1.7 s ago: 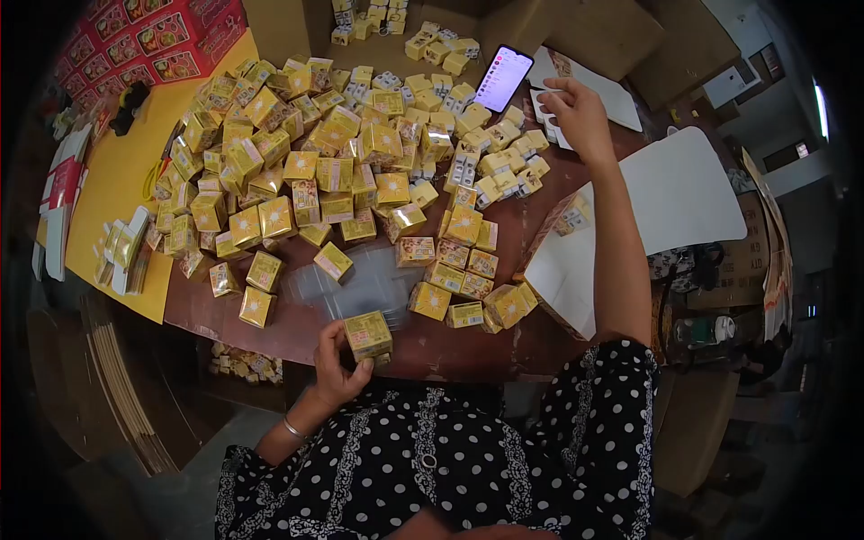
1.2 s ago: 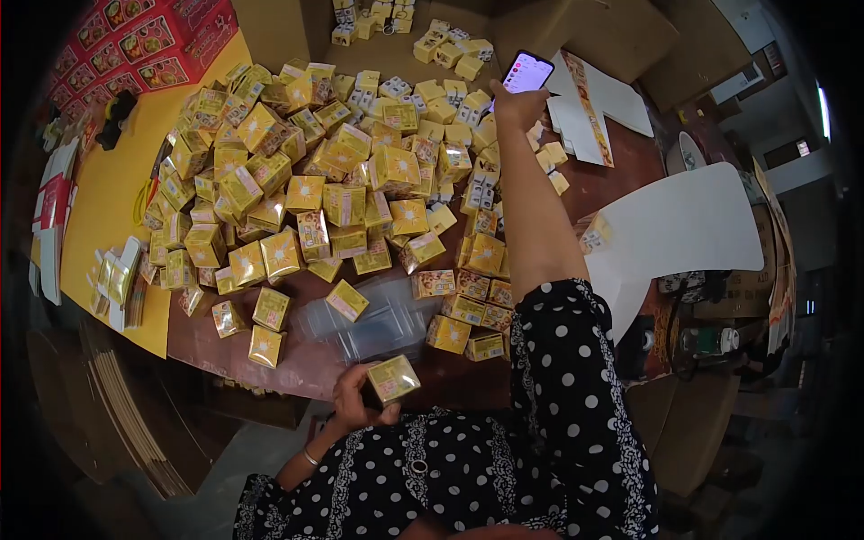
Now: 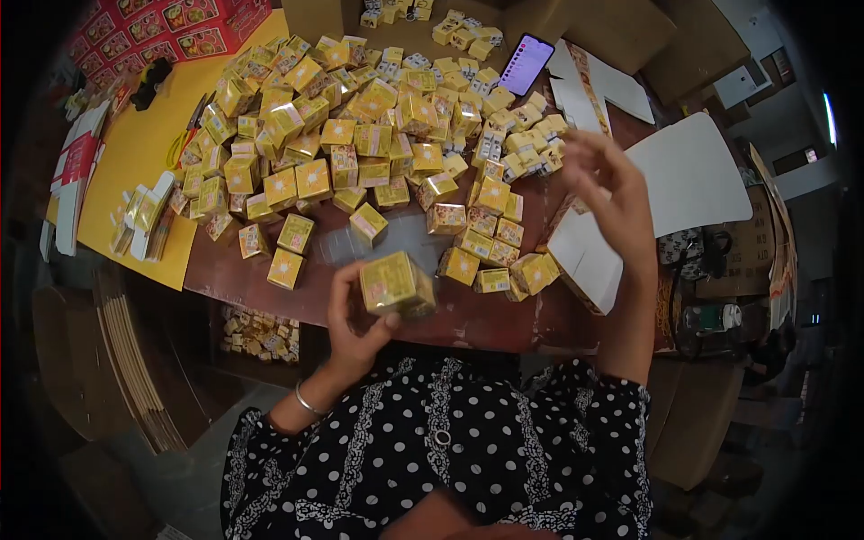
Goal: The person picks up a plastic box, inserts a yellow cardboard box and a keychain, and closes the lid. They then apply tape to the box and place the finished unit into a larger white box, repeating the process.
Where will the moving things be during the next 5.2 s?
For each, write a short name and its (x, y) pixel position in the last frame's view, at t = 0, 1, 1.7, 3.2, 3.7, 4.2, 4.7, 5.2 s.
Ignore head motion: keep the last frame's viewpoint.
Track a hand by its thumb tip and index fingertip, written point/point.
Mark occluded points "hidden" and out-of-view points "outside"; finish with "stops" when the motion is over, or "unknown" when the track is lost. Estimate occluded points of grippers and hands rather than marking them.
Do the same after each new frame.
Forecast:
clear plastic box packed with yellow items: (396, 286) (526, 346) (631, 292) (602, 215) stops
clear plastic box: hidden hidden hidden (407, 256) (395, 258) (419, 295) (452, 347) (440, 344)
left hand: (397, 316)/(370, 264) (516, 354)/(524, 300) (582, 322)/(576, 288) (396, 271)/(381, 230) (382, 262)/(371, 222) (413, 309)/(421, 298) (440, 362)/(453, 319) (426, 325)/(438, 307)
right hand: (566, 178)/(570, 135) (570, 344)/(562, 317) (630, 315)/(659, 293) (574, 321)/(575, 314) (530, 338)/(529, 330) (465, 326)/(466, 289) (470, 377)/(451, 335) (554, 303)/(559, 288)

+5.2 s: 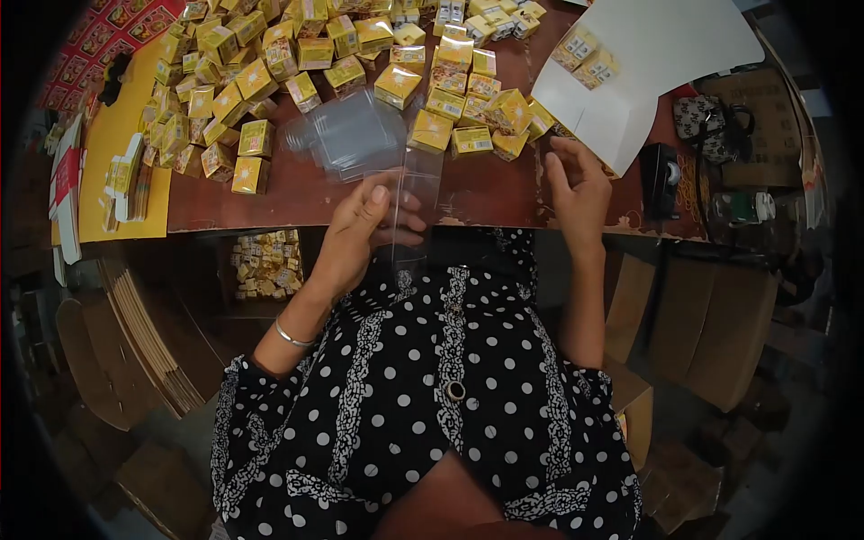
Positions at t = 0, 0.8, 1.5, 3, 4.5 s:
clear plastic box: (409, 213) (423, 199) (439, 213) (455, 227) (460, 270)
small yellow cardboard box: (508, 112) (554, 161) (546, 188) (505, 198) (473, 248)
left hand: (382, 187)/(404, 172) (418, 211)/(411, 159) (434, 231)/(425, 171) (475, 249)/(474, 176) (462, 265)/(467, 221)
right hand: (549, 157)/(554, 140) (562, 181)/(564, 138) (564, 201)/(586, 163) (520, 219)/(528, 178) (482, 233)/(481, 223)

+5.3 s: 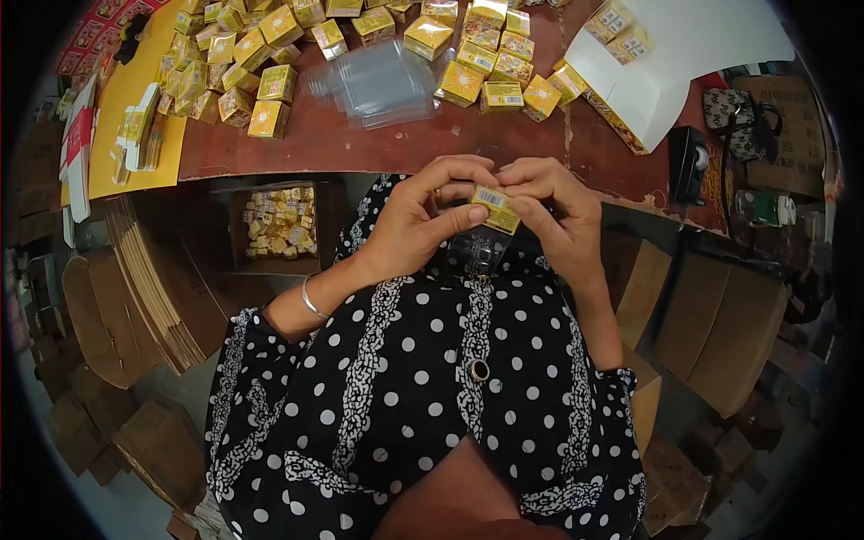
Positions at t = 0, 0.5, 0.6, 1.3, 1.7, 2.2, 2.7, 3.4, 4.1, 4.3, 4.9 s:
clear plastic box: (486, 229) (491, 201) (485, 199) (411, 121) (478, 160) (506, 204) (490, 183) (526, 213) (474, 247) (468, 247) (461, 261)
small yellow cardboard box: (495, 209) (463, 200) (456, 200) (411, 135) (477, 184) (501, 228) (487, 202) (497, 238) (466, 268) (462, 266) (458, 277)
yellow and white toy keychain: hidden hidden hidden outside (565, 116) (564, 161) (586, 159) (549, 190) (480, 230) (473, 230) (464, 253)
left hand: (482, 214)/(490, 176) (469, 228)/(501, 138) (457, 227)/(487, 146) (415, 158)/(408, 94) (427, 184)/(508, 90) (482, 237)/(528, 163) (485, 227)/(504, 160) (486, 250)/(523, 171) (467, 250)/(480, 198) (462, 238)/(465, 207) (462, 245)/(465, 230)
right hand: (515, 196)/(512, 198) (511, 202)/(505, 166) (548, 53)/(548, 45) outside (590, 149)/(584, 82) (553, 183)/(554, 133) (575, 175)/(578, 126) (565, 240)/(563, 158) (493, 242)/(500, 201) (484, 242)/(498, 212) (483, 242)/(490, 233)

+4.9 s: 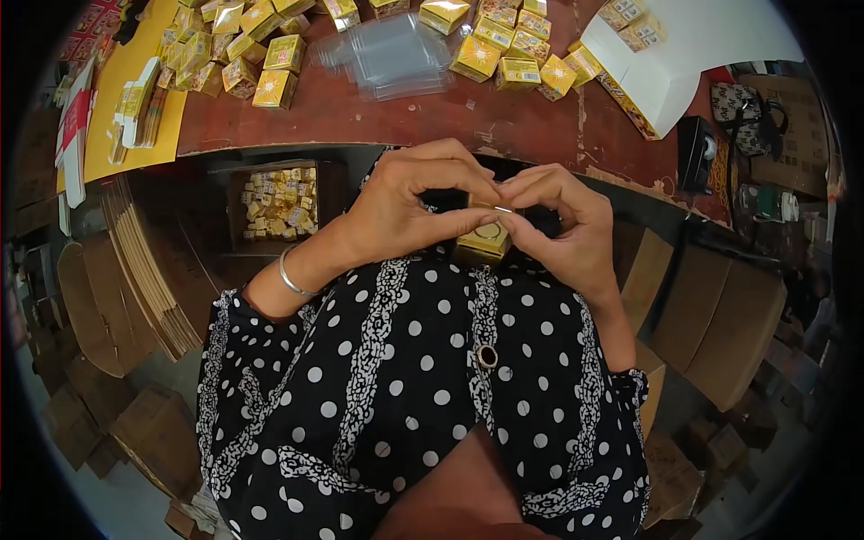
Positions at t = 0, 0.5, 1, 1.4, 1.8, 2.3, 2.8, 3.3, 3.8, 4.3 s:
clear plastic box: (483, 232) (483, 229) (493, 220) (491, 220) (486, 225) (509, 178) (537, 176) (554, 178) (569, 131) (546, 126)
small yellow cardboard box: (479, 250) (476, 250) (487, 242) (485, 242) (482, 244) (503, 202) (532, 197) (551, 201) hidden hidden
yellow and white toy keychain: (486, 224) (487, 222) (494, 208) (493, 207) (489, 213) (511, 164) (538, 163) (556, 164) (568, 130) (546, 126)
left hand: (485, 216)/(489, 199) (471, 233)/(493, 206) (478, 221)/(497, 183) (479, 218)/(497, 180) (476, 219)/(492, 190) (487, 169)/(501, 148) (520, 172)/(532, 155) (532, 172)/(537, 152) (554, 161)/(569, 149) (520, 153)/(553, 151)
right hand: (506, 214)/(514, 205) (501, 237)/(509, 217) (514, 221)/(536, 177) (509, 225)/(519, 194) (506, 225)/(510, 194) (735, 181)/(731, 180) (718, 182)/(713, 188) (707, 196)/(703, 197) (673, 182)/(675, 155) (574, 151)/(592, 105)

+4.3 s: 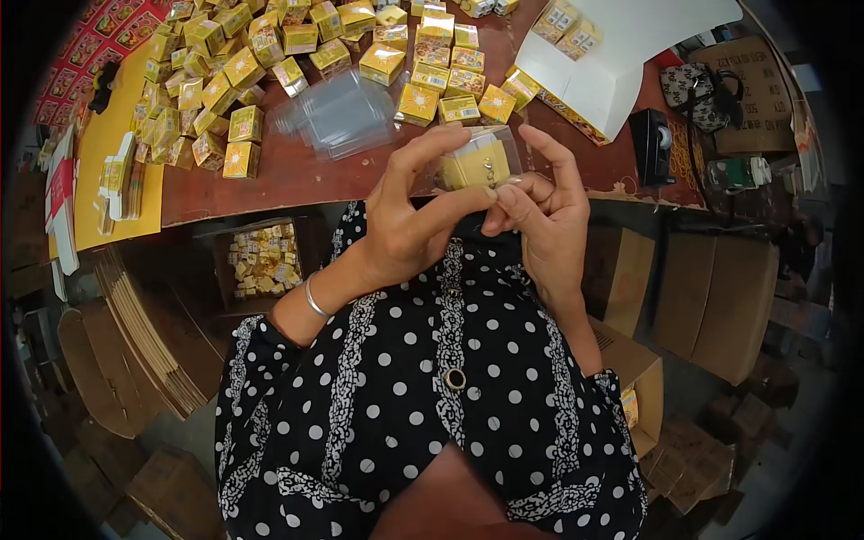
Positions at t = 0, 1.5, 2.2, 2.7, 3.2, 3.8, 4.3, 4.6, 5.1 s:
clear plastic box: (475, 165) (523, 211) (524, 210) (519, 169) (507, 171) (514, 171) (559, 154) (630, 59) (604, 51)
small yellow cardboard box: hidden (519, 210) (520, 207) (522, 169) (510, 170) (517, 171) (571, 183) (619, 68) (595, 58)
yellow and white toy keychain: (475, 165) hidden hidden hidden hidden hidden (553, 129) (639, 50) (611, 44)
left hand: (456, 194)/(482, 188) (505, 236)/(516, 186) (506, 236)/(512, 182) (499, 203)/(499, 140) (485, 201)/(494, 148) (504, 211)/(494, 135) (527, 210)/(554, 207) (519, 153)/(556, 121) (526, 115)/(529, 67)
right hand: (503, 183)/(519, 132) (671, 169)/(667, 172) (670, 184)/(665, 183) (646, 184)/(654, 159) (524, 196)/(547, 140) (571, 202)/(545, 117) (562, 146)/(527, 136) (623, 78)/(632, 72) (607, 70)/(625, 61)

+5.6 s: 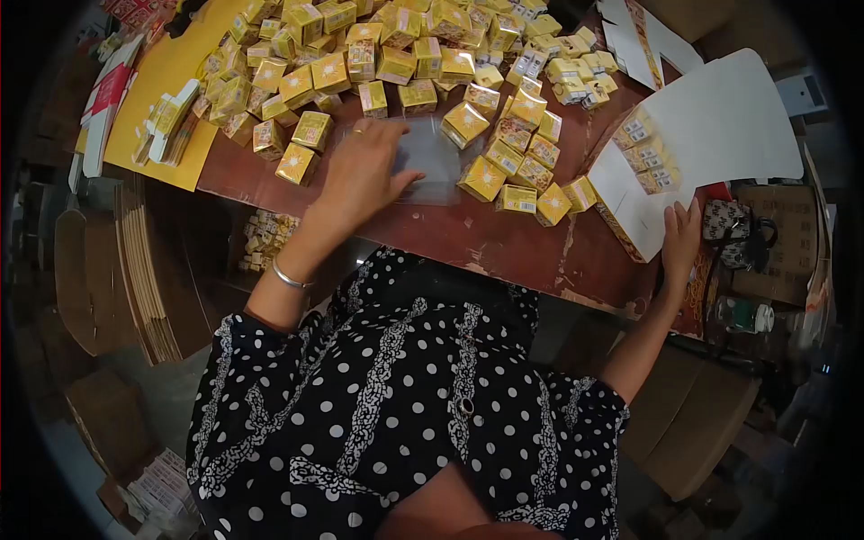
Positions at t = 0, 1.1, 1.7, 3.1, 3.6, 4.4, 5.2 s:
clear plastic box: (423, 159) (436, 165) (472, 254) (439, 229) (435, 226) (469, 273) (478, 295)
small yellow cardboard box: (552, 205) (552, 205) (552, 205) (518, 228) (530, 203) (499, 236) (494, 274)
left hand: (414, 172)/(402, 130) (410, 182)/(416, 165) (454, 287)/(471, 232) (426, 250)/(426, 194) (434, 261)/(430, 200) (471, 284)/(478, 207) (482, 296)/(484, 238)
right hand: (671, 207)/(691, 198) (489, 202)/(492, 152) (487, 303)/(482, 240) (528, 256)/(525, 227) (525, 229)/(552, 202) (506, 266)/(533, 215) (507, 287)/(525, 279)

